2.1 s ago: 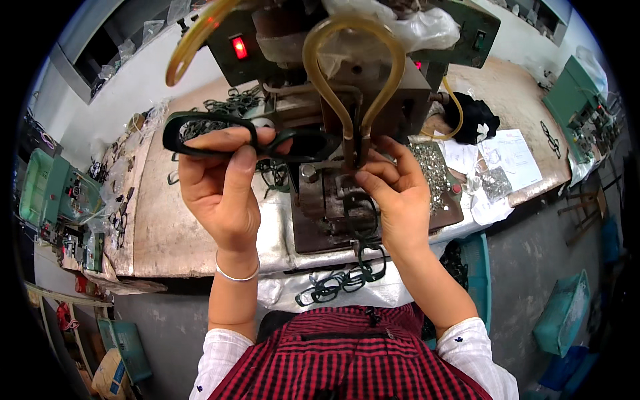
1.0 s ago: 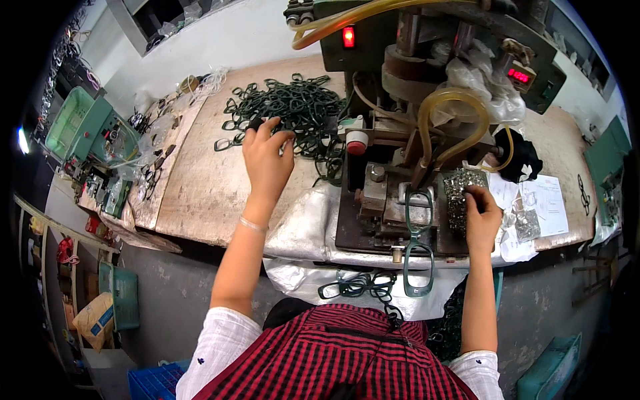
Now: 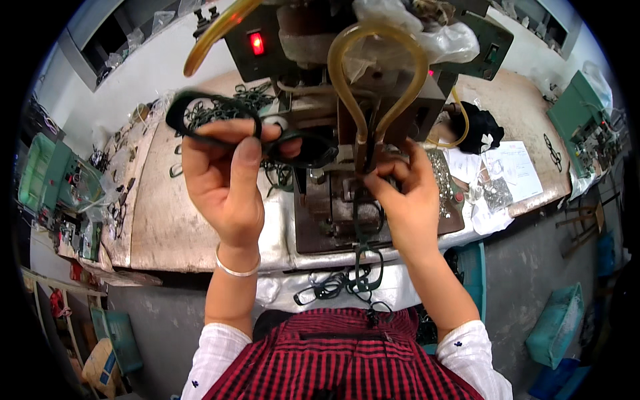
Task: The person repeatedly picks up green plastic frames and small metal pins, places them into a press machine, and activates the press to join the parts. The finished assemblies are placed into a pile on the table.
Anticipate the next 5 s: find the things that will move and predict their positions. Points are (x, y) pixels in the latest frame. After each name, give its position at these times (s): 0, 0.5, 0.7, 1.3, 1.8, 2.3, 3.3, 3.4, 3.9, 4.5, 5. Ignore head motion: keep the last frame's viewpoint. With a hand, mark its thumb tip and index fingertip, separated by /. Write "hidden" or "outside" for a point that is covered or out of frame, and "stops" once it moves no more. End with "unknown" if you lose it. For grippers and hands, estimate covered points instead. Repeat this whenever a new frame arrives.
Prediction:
green plastic eyeglass frame: (258, 132) (376, 238) (373, 236) (372, 236) (372, 236) (372, 236) hidden hidden hidden hidden hidden
green plastic eyeglass frame: hidden hidden hidden hidden (235, 185) (270, 166) (376, 233) (376, 233) (376, 233) hidden hidden
green plastic eyeglass frame: hidden hidden hidden hidden hidden hidden hidden hidden (273, 178) (223, 185) (376, 232)
left hand: (247, 144)/(234, 131) (366, 243)/(370, 247) (359, 243)/(365, 243) (236, 159)/(236, 156) (235, 178)/(231, 177) (278, 180)/(261, 164) (268, 162)/(266, 152) (274, 161)/(274, 151) (267, 180)/(276, 171) (242, 191)/(239, 189) (365, 245)/(365, 248)
right hand: (369, 183)/(393, 140) (429, 195)/(431, 188) (411, 175)/(411, 168) (423, 180)/(423, 174) (384, 180)/(385, 163) (374, 190)/(387, 147) (424, 178)/(426, 173) (421, 177)/(422, 171) (405, 183)/(407, 174) (380, 187)/(386, 158) (429, 192)/(430, 189)

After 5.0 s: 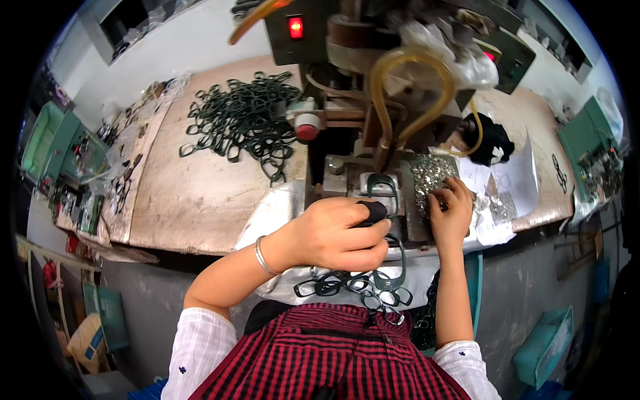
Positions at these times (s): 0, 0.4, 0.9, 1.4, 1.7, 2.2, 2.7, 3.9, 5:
green plastic eyeglass frame: hidden hidden hidden (240, 152) (281, 160) (382, 231) (383, 233) (383, 233) hidden
green plastic eyeglass frame: hidden hidden hidden hidden hidden (240, 179) (240, 179) (282, 218) (381, 233)
green plastic eyeglass frame: hidden hidden hidden hidden hidden hidden hidden (267, 174) (243, 181)
left hand: (374, 241)/(375, 243) (282, 167)/(283, 161) (263, 155)/(252, 153) (250, 156)/(262, 146) (324, 176)/(337, 172) (383, 208)/(400, 233) (246, 177)/(247, 171) (281, 234)/(272, 225) (254, 163)/(243, 165)
right hand: (437, 196)/(439, 194) (449, 194)/(450, 189) (448, 205)/(449, 198) (394, 175)/(409, 148) (393, 187)/(404, 152) (436, 200)/(439, 194) (447, 193)/(449, 186) (393, 184)/(404, 152) (436, 185)/(437, 178)

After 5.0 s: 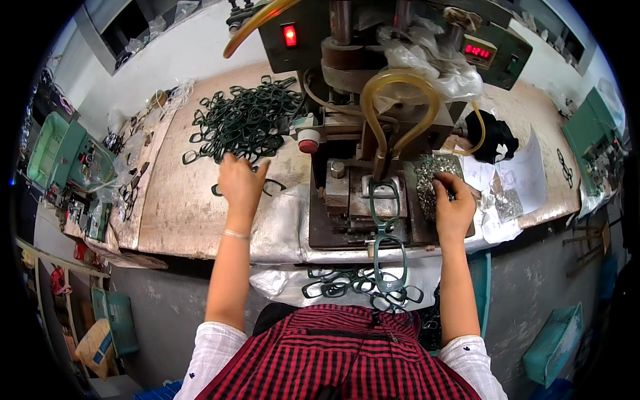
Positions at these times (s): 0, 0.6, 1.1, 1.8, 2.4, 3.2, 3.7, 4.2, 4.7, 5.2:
green plastic eyeglass frame: (250, 186) (264, 179) (268, 185) (389, 229) (382, 238) (382, 238) (382, 238) hidden hidden hidden
green plastic eyeglass frame: hidden hidden hidden hidden hidden hidden (299, 117) (389, 232) stops
left hand: (261, 168)/(250, 170) (257, 172)/(257, 174) (264, 189)/(252, 174) (376, 241)/(376, 244) (332, 202)/(334, 195) (275, 122)/(271, 121) (305, 147)/(289, 128) (379, 244)/(379, 241) (256, 222)/(252, 213) (236, 171)/(238, 168)
right hand: (440, 185)/(441, 179) (397, 178)/(410, 156) (391, 174)/(406, 144) (435, 192)/(440, 178) (458, 197)/(462, 194) (424, 191)/(427, 182) (391, 176)/(408, 147) (440, 195)/(443, 189) (469, 199)/(469, 194) (435, 185)/(436, 176)

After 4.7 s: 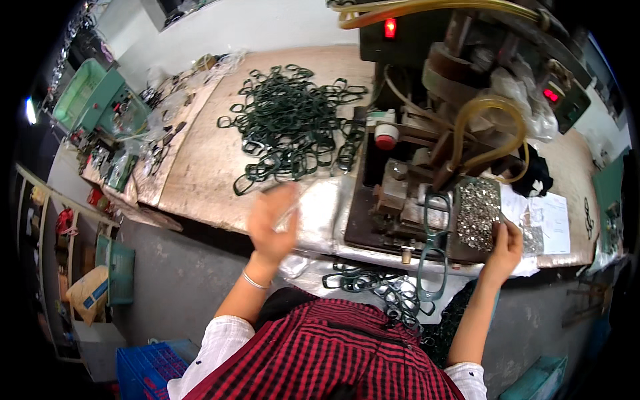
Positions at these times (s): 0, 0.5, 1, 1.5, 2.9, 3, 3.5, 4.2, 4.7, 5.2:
green plastic eyeglass frame: hidden hidden (290, 138) (429, 241) (424, 244) (424, 244) hidden hidden hidden hidden
green plastic eyeglass frame: hidden hidden hidden hidden (305, 160) (318, 149) (426, 247) (430, 244) stops
left hand: (294, 206)/(293, 196) (275, 149)/(277, 147) (282, 141)/(298, 129) (428, 222)/(441, 248) (304, 148)/(309, 154) (312, 144)/(322, 146) (424, 231)/(432, 251) (374, 219)/(379, 219) (307, 168)/(309, 159) (306, 148)/(304, 145)
right hand: (500, 224)/(501, 219) (474, 204)/(477, 195) (442, 188)/(460, 162) (474, 214)/(480, 205) (456, 196)/(462, 183) (447, 190)/(460, 171) (463, 206)/(467, 187) (486, 209)/(488, 205) (484, 225)/(487, 219) (444, 189)/(460, 165)

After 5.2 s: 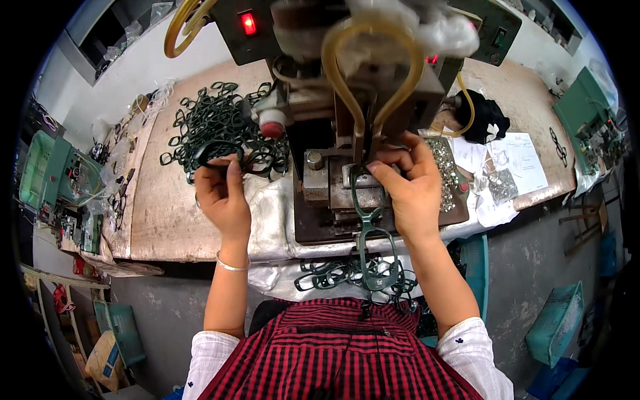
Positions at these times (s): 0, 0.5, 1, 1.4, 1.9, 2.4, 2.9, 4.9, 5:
green plastic eyeglass frame: (232, 157) (376, 229) (373, 226) (373, 226) (373, 226) (373, 226) hidden hidden hidden
green plastic eyeglass frame: hidden hidden hidden hidden (241, 156) (254, 220) (374, 226) hidden hidden
left hand: (229, 164)/(226, 162) (365, 238)/(362, 240) (332, 238)/(334, 231) (245, 175)/(252, 169) (249, 160)/(248, 160) (255, 235)/(247, 228) (363, 238)/(368, 233) (243, 165)/(234, 158) (252, 158)/(239, 148)
right hand: (374, 164)/(388, 135) (422, 179)/(425, 168) (437, 175)/(436, 169) (430, 178)/(429, 170) (386, 168)/(395, 150) (372, 174)/(387, 135) (428, 181)/(433, 175) (371, 162)/(390, 133) (371, 162)/(390, 131)

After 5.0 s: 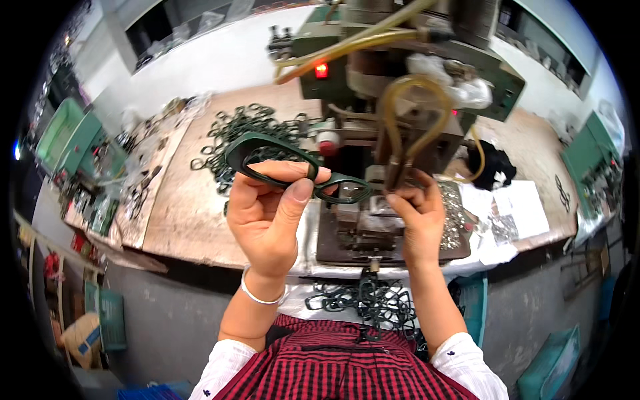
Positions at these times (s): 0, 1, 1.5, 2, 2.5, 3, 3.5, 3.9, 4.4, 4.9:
green plastic eyeglass frame: hidden hidden hidden hidden hidden hidden hidden (373, 272) (281, 173) (381, 264)
left hand: (305, 178)/(297, 169) (416, 268)/(419, 251) (310, 184)/(303, 175) (289, 187)/(287, 187) (275, 161)/(281, 164) (424, 272)/(430, 267) (440, 311)/(448, 305) (345, 285)/(348, 259) (302, 162)/(338, 166) (387, 232)/(401, 289)

